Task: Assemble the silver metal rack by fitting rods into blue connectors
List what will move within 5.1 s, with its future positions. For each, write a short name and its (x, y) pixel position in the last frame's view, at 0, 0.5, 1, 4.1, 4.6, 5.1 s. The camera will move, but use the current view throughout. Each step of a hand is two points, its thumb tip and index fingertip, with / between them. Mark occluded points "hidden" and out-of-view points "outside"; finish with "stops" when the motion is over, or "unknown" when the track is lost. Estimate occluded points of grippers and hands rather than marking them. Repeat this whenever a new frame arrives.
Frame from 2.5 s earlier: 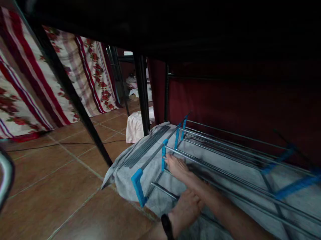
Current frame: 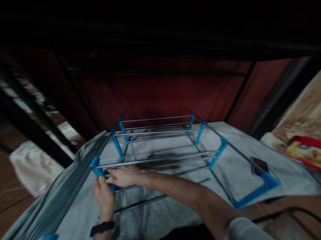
silver metal rack with blue connectors: (163, 153) (166, 149) (166, 149) (159, 148) (161, 149) (160, 151)
left hand: (104, 176)/(108, 174) (157, 184)/(158, 172) (202, 160)/(207, 154) (213, 148)/(213, 148) (214, 148)/(214, 148) (213, 149)/(211, 152)
right hand: (107, 182)/(108, 174) (192, 173)/(186, 165) unknown

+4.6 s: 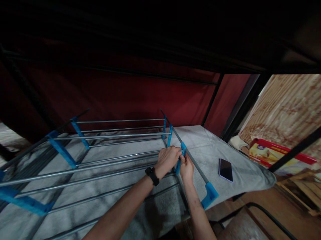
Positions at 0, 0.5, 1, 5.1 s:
silver metal rack with blue connectors: (125, 157) (124, 158) (120, 165) (124, 158)
left hand: (180, 153)/(181, 153) (179, 154)/(178, 157) (180, 159)/(177, 155) (169, 134)/(166, 136)

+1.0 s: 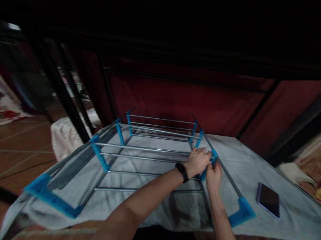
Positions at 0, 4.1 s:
left hand: (210, 162)/(207, 158) (198, 137)/(195, 138)

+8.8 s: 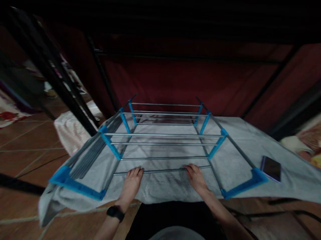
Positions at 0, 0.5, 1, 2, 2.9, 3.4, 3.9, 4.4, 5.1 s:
left hand: (137, 176)/(144, 170) (143, 172)/(145, 169) (118, 166)/(116, 158) (123, 163)/(124, 161) (124, 158)/(122, 161) unknown
right hand: (190, 172)/(184, 168) (188, 171)/(184, 167) (167, 160)/(162, 157) (160, 161)/(158, 160) (157, 159)/(157, 159) (156, 159)/(157, 159) (157, 160)/(157, 157) (158, 160)/(158, 160) (160, 160)/(157, 161)

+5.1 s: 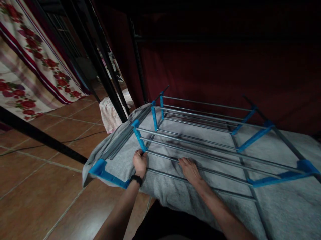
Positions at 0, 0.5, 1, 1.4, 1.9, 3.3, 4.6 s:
right hand: (181, 164)/(177, 163) (178, 163)/(178, 162) (185, 163)/(184, 161) (224, 182)/(219, 174) (252, 191)/(252, 179) (247, 191)/(250, 180) (199, 170)/(194, 166)

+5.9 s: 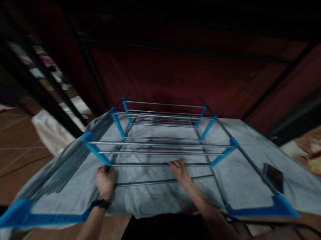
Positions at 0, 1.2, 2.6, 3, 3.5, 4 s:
left hand: (115, 167)/(114, 168) (116, 165)/(112, 170) (115, 168)/(116, 164) (114, 166)/(116, 165) (114, 166)/(116, 166) (150, 181)/(153, 173)
right hand: (172, 168)/(168, 165) (190, 170)/(185, 165) unknown

